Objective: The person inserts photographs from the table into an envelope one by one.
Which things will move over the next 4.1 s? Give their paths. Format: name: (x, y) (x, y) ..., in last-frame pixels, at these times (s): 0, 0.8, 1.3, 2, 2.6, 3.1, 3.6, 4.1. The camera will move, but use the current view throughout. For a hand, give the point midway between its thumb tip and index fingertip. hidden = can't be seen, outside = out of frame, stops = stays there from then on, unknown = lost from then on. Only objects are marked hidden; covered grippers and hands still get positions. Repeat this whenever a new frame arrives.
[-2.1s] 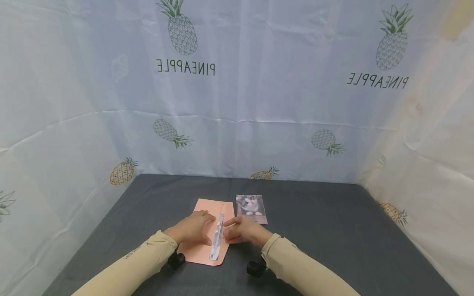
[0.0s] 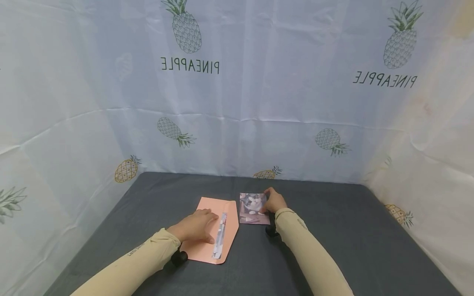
cat photograph: (254, 208) (253, 210) (252, 211) (259, 203) (247, 219) (243, 218) (240, 219) (236, 224)
right hand: (263, 205) (263, 206) (264, 205) (272, 194) (258, 205) (251, 203) (247, 204) (243, 211)

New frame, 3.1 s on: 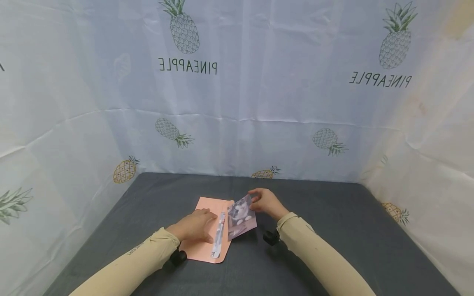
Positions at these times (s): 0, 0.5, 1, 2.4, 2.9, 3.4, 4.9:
cat photograph: (241, 217) (238, 218) (235, 224) (230, 225) (228, 225) (227, 226) (225, 229)
right hand: (249, 203) (245, 203) (241, 211) (235, 223) (231, 221) (229, 224) (225, 228)

